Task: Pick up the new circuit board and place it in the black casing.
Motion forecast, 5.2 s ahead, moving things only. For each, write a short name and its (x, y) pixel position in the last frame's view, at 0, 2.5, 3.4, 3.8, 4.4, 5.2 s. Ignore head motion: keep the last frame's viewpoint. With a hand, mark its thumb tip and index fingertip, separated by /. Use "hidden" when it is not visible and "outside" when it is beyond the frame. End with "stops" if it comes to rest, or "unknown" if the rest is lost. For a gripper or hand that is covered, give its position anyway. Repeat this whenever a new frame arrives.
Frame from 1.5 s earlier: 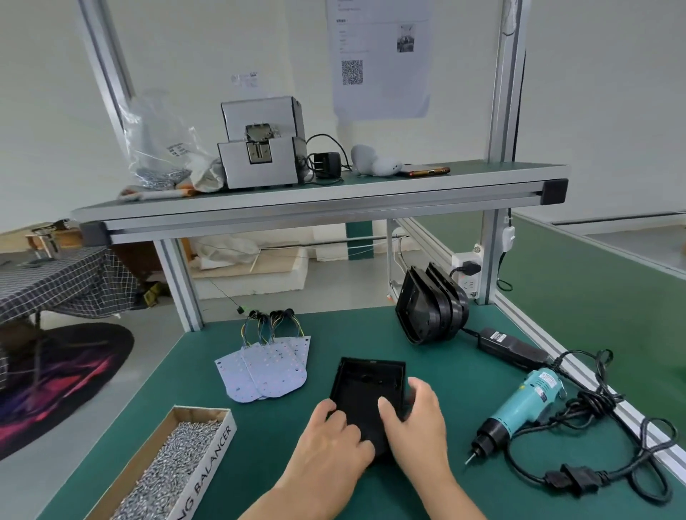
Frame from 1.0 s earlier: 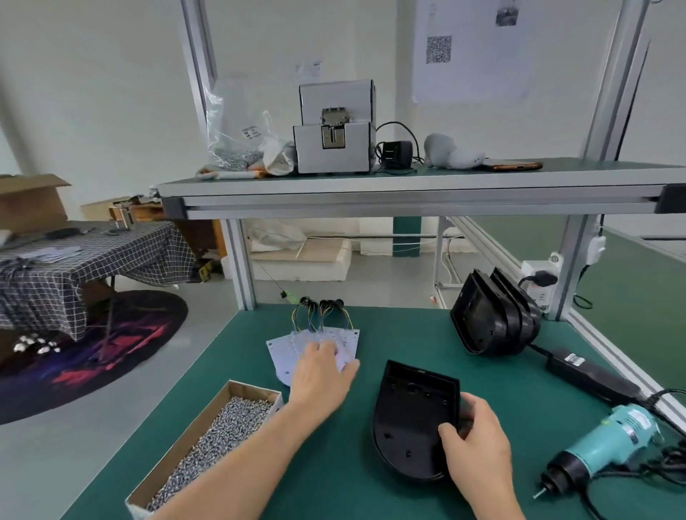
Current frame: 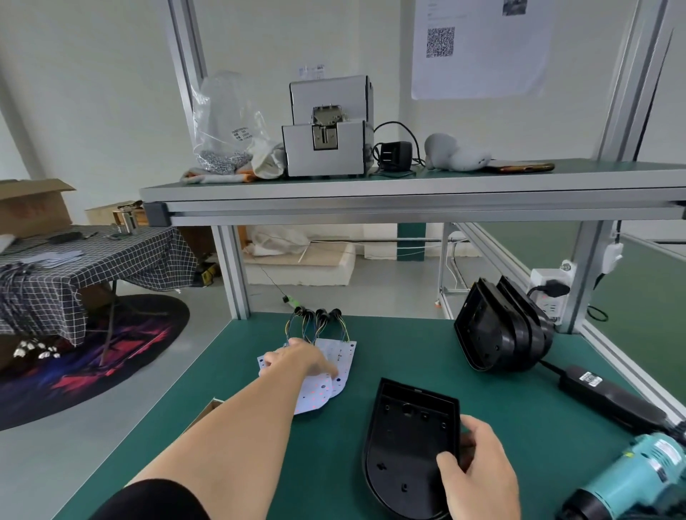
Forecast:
black plastic casing: (412, 448) outside outside outside outside outside
white LED circuit board with cable: (309, 384) outside outside outside outside (333, 504)
left hand: (338, 373)/(289, 346) (298, 409)/(314, 387) (315, 481)/(330, 493) (347, 490)/(370, 485) (325, 474)/(358, 478) (314, 436)/(359, 433)
right hand: (442, 456)/(452, 415) (372, 487)/(345, 469) (517, 364)/(494, 369) (471, 387)/(458, 396) (455, 356)/(465, 370) (439, 380)/(435, 393)

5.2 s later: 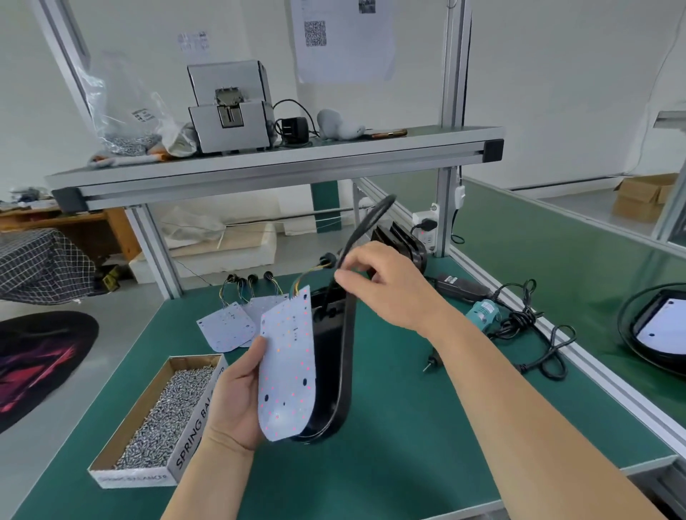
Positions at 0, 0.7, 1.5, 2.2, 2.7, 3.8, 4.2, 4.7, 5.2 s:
black plastic casing: (330, 365) (279, 339) (342, 369) (335, 386) (322, 382) (359, 404) (361, 427) (366, 420) (371, 423)
white LED circuit board with cable: (287, 365) (238, 352) (291, 381) (289, 386) (276, 385) (316, 391) (326, 404) stops
left hand: (267, 338)/(299, 331) (218, 317)/(260, 310) (266, 335)/(291, 324) (276, 334)/(304, 329) (267, 333)/(296, 326) (306, 336)/(320, 339) (323, 354)/(338, 355) (316, 349)/(328, 354) (320, 351)/(326, 364)
right hand: (341, 273)/(340, 282) (429, 331)/(422, 326) (350, 237)/(342, 268) (337, 321)/(348, 332) (338, 303)/(337, 302) (352, 329)/(342, 302) (359, 337)/(363, 326) (355, 336)/(357, 336) (354, 349)/(342, 342)

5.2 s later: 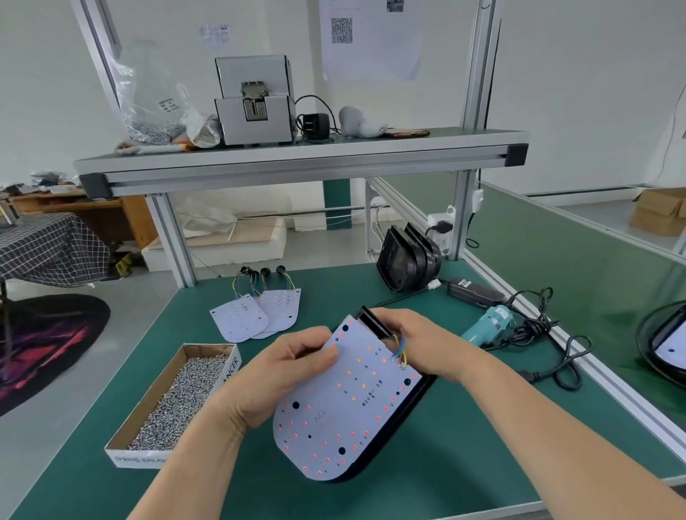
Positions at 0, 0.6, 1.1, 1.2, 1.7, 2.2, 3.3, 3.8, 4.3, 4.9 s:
black plastic casing: (391, 420) (366, 394) (372, 392) (374, 389) (337, 383) (340, 386) (333, 386) (327, 379) (319, 379) (295, 395)
white LED circuit board with cable: (344, 399) (319, 376) (332, 367) (335, 367) (332, 381) (339, 387) (332, 386) (326, 379) (318, 386) hidden
left hand: (338, 346)/(341, 360) (301, 333)/(309, 344) (309, 324)/(323, 313) (310, 327)/(318, 299) (328, 334)/(329, 320) (332, 337)/(333, 319) (325, 332)/(326, 318) (315, 328)/(317, 313) (293, 358)/(302, 334) (252, 332)/(272, 292)
right hand: (369, 346)/(356, 339) (404, 287)/(398, 305) (367, 330)/(381, 340) (369, 329)/(381, 339) (356, 341)/(370, 346) (345, 362)/(337, 355) (362, 330)/(359, 325) (372, 313)/(359, 324) (371, 350)/(367, 348) (343, 340)/(376, 360)

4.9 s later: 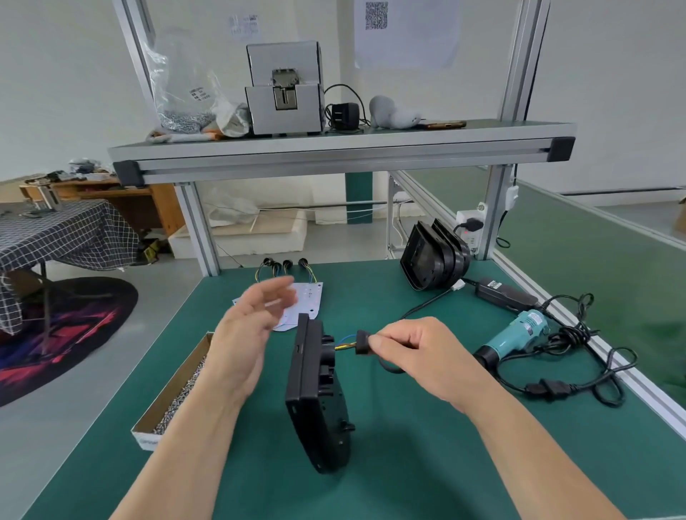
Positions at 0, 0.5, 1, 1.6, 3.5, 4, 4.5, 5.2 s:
black plastic casing: (318, 392) (315, 418) (353, 411) (366, 365) (298, 346) (308, 351) (345, 381) (372, 380)
white LED circuit board with cable: hidden hidden hidden (367, 368) hidden hidden (333, 384) (363, 390)
left hand: (276, 325)/(298, 286) (369, 342)/(355, 342) (355, 360)/(352, 360) (318, 321)/(332, 299) unknown
right hand: (369, 339)/(404, 362) (370, 333)/(383, 357) (382, 336)/(386, 360) (382, 301)/(377, 319) (351, 324)/(349, 311) (357, 328)/(380, 328) (361, 350)/(352, 321) (366, 396)/(355, 352)

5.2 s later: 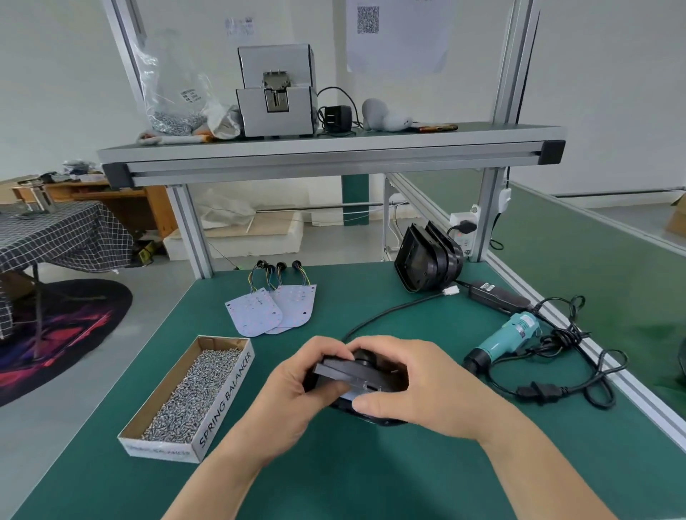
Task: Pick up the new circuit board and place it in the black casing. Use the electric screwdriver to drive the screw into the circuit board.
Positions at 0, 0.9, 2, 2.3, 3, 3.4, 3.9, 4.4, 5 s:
black plastic casing: (361, 384) (353, 387) (360, 398) (359, 399) (359, 399) (358, 399) (363, 393) (368, 384) (392, 364)
white LED circuit board with cable: (352, 393) hidden (360, 400) (359, 401) (359, 401) (358, 401) (364, 395) (367, 385) hidden
left hand: (349, 381)/(352, 362) (348, 387)/(344, 367) (340, 375)/(334, 360) (339, 374)/(333, 361) (205, 412)/(220, 395) (190, 385)/(178, 398) (194, 389)/(194, 399) (204, 374)/(212, 379) (206, 366)/(209, 369)
right hand: (354, 401)/(344, 356) (351, 407)/(334, 364) (374, 387)/(382, 378) (379, 386)/(393, 385) (380, 382)/(388, 384) (379, 383)/(388, 384) (381, 373)/(384, 371) (386, 366)/(386, 357) (387, 360)/(376, 365)

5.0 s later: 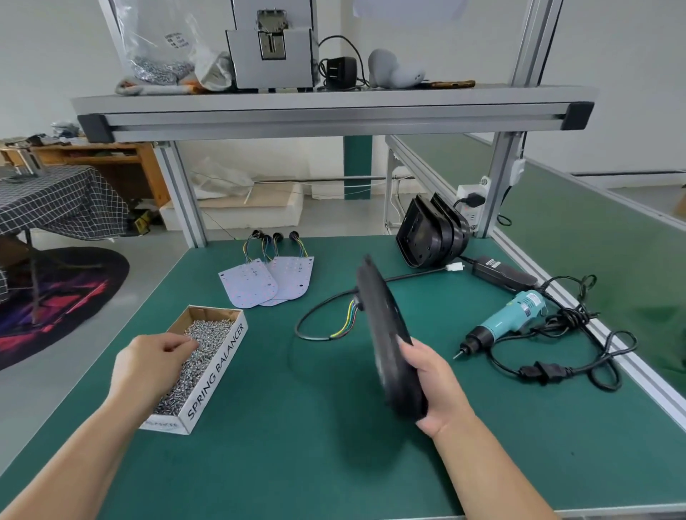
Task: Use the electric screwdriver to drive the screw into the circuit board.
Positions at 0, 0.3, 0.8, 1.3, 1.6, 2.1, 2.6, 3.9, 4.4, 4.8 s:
black plastic casing: (390, 341) (454, 323) (456, 326) (459, 330) (382, 351) (366, 362) (373, 353) (364, 367) stops
white LED circuit board with cable: hidden hidden hidden hidden (380, 352) (365, 364) (373, 356) (364, 368) stops
teal electric screwdriver: (505, 321) (505, 321) (505, 321) (505, 321) (505, 321) (505, 321) (505, 321) (504, 320) (527, 296) (481, 258)
small silver screws: hidden hidden hidden hidden (282, 335) (289, 359) hidden hidden hidden hidden
left hand: (196, 337)/(199, 341) (192, 330)/(203, 328) (190, 325)/(187, 322) (260, 317)/(275, 311) (287, 331)/(299, 336) (313, 342)/(320, 332) (353, 323)/(350, 317) (359, 365)/(372, 358) (362, 353)/(369, 358) (365, 356)/(371, 362)
right hand: (386, 337)/(373, 342) (418, 341)/(390, 339) unknown

